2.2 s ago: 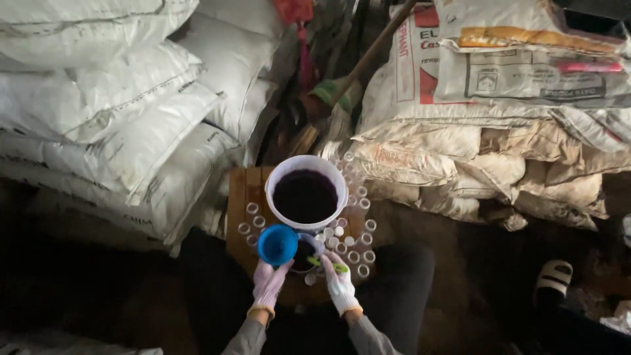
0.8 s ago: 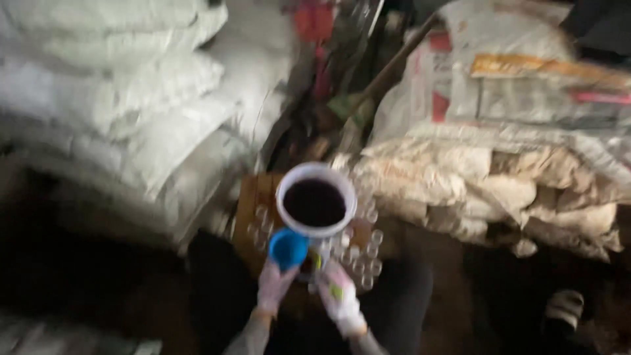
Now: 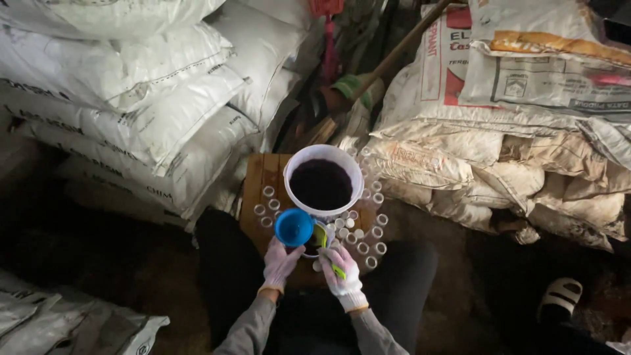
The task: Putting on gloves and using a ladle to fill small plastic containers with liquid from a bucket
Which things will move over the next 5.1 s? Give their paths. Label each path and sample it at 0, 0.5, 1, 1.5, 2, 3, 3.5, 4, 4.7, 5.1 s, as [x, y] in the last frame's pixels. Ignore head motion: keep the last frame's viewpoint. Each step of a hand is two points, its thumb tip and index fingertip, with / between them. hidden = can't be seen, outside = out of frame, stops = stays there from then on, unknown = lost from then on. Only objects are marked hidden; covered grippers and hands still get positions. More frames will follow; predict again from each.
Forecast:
green plastic ladle: [328, 255] [339, 253] [339, 246] [327, 252] [341, 251] [332, 240] [327, 242] [330, 245] [334, 242] [337, 237]
right hand: [321, 259]/[322, 251] [337, 248]/[332, 243] [341, 250]/[335, 243] [318, 260]/[315, 254] [336, 257]/[336, 243] [348, 236]/[341, 235] [329, 251]/[319, 243] [345, 239]/[334, 238] [354, 229]/[353, 230] [372, 238]/[363, 237]

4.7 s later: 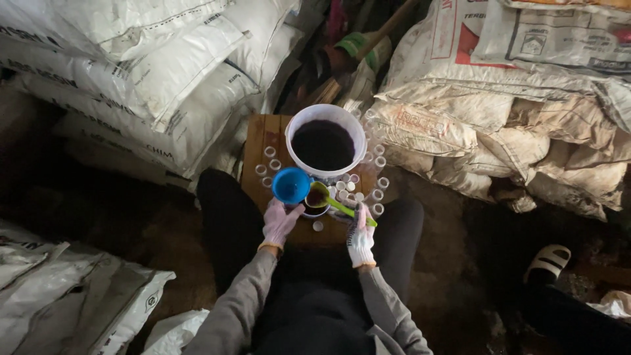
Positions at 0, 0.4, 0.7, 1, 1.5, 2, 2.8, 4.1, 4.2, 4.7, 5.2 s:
green plastic ladle: [339, 206] [344, 201] [357, 200] [371, 195] [354, 188] [353, 180] [331, 195] [337, 210] [338, 211] [341, 205] [333, 211]
right hand: [360, 194]/[359, 195] [378, 203]/[369, 201] [391, 196]/[375, 197] [416, 196]/[391, 194] [393, 195]/[371, 194] [363, 215]/[375, 203] [373, 199]/[371, 195] [347, 203]/[351, 204] [354, 209]/[362, 207] [365, 210]/[364, 207] [329, 200]/[332, 197]

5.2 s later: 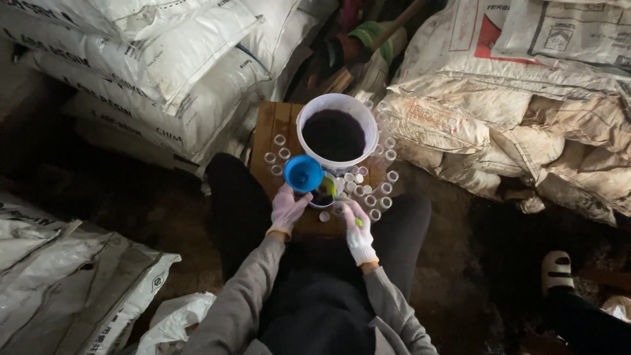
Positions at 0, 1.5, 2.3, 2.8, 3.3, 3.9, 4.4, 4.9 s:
blue plastic funnel: [303, 174] [339, 214] [346, 220] [342, 207] [330, 185] [317, 180] [326, 173] [316, 180]
green plastic ladle: [340, 202] [372, 185] [351, 182] [362, 182] [368, 182] [348, 200] [344, 201] [344, 205]
left hand: [312, 195]/[302, 192] [330, 217]/[335, 203] [330, 213]/[331, 203] [331, 212]/[331, 200] [333, 206]/[324, 187] [325, 197]/[313, 183] [328, 194]/[316, 188] [325, 190]/[312, 183]
right hand: [336, 191]/[339, 188] [416, 176]/[391, 181] [389, 178]/[375, 178] [389, 186]/[373, 186] [394, 194]/[376, 197] [339, 193]/[342, 190] [336, 198]/[336, 196] [335, 200]/[332, 195]

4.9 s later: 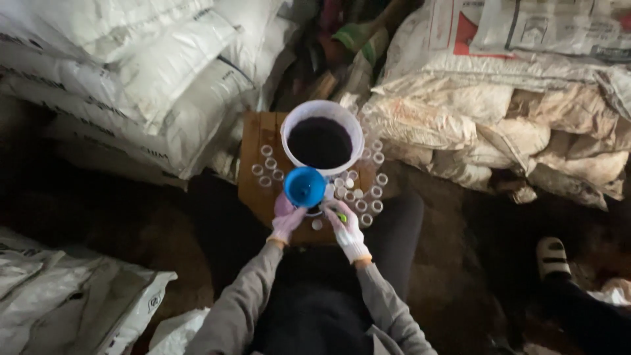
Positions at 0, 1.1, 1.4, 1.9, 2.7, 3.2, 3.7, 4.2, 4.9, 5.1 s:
blue plastic funnel: [305, 187] [326, 110] [337, 100] [333, 93] [341, 99] [323, 110] [305, 154] [307, 174] stops
green plastic ladle: [333, 211] [373, 178] [370, 154] [349, 145] [362, 164] [362, 188] [334, 199] [332, 204] [334, 212] [335, 214]
small clear plastic bottle: hidden [317, 137] [326, 129] [323, 120] [328, 129] [320, 140] [304, 178] [302, 194] stops
left hand: [314, 197]/[301, 190] [333, 140]/[322, 134] [328, 125]/[324, 128] [321, 126]/[321, 126] [340, 138]/[329, 129] [334, 149]/[326, 137] [323, 184]/[307, 169] [320, 195]/[307, 185] stops
right hand: [324, 206]/[321, 201] [409, 165]/[408, 163] [395, 151]/[388, 149] [356, 172]/[344, 163] [375, 169]/[367, 164] [401, 176]/[393, 179] [339, 195]/[336, 193] [326, 200]/[323, 199] [329, 205]/[324, 206] [329, 207]/[322, 206]

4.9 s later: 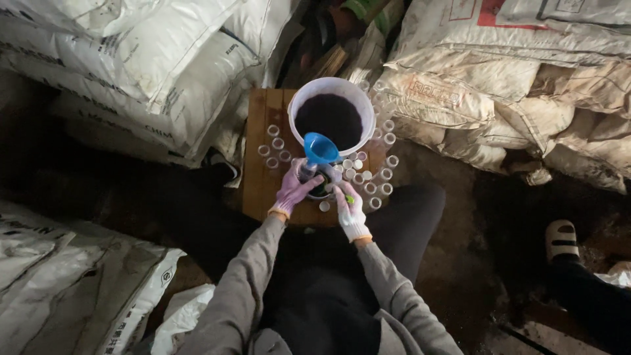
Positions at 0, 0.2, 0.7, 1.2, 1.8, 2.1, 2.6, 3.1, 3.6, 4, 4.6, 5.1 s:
blue plastic funnel: [320, 149] [316, 149] [304, 153] [302, 159] [309, 164] [307, 163] [308, 164] [311, 165] [312, 164] [310, 164] [307, 165] [314, 166]
green plastic ladle: [340, 193] [341, 195] [340, 191] [334, 194] [335, 195] [340, 192] [365, 182] [362, 167] [353, 175] [357, 174] [347, 194] [335, 196]
small clear plastic bottle: [308, 172] [308, 171] [301, 174] hidden hidden hidden hidden hidden hidden hidden [299, 184] hidden
left hand: [325, 176]/[312, 163] [324, 178]/[310, 162] [319, 179]/[306, 165] [318, 180]/[305, 171] [319, 184]/[305, 171] [316, 184]/[301, 170] [320, 186]/[304, 169] [319, 188]/[305, 173] stops
right hand: [336, 186]/[330, 186] [335, 188]/[328, 187] [333, 187]/[333, 181] [328, 201]/[325, 195] [328, 199]/[327, 193] [338, 190]/[336, 184] [387, 182]/[380, 181] [388, 188]/[377, 181] [370, 223]/[356, 205] [374, 228]/[360, 208] [346, 202]/[341, 196] [324, 201]/[321, 195]

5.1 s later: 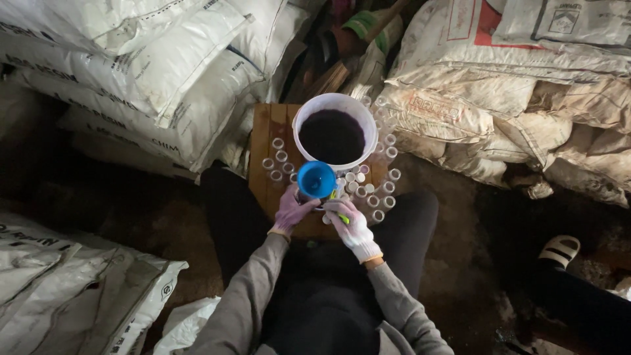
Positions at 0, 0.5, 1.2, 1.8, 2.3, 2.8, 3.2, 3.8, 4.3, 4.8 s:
blue plastic funnel: [317, 179] [315, 179] [311, 168] [315, 171] [319, 175] [314, 186] [306, 179] stops
green plastic ladle: [337, 209] [349, 199] [375, 184] [388, 187] [351, 182] [368, 177] [352, 198] [333, 205] [347, 202] [342, 203]
right hand: [326, 214]/[323, 207] [355, 197]/[351, 191] [396, 191]/[386, 185] [420, 180]/[410, 182] [373, 210]/[360, 199] [382, 207]/[371, 197] [361, 200]/[355, 194] [326, 210]/[322, 204] [352, 197]/[346, 194] [342, 215]/[334, 208]

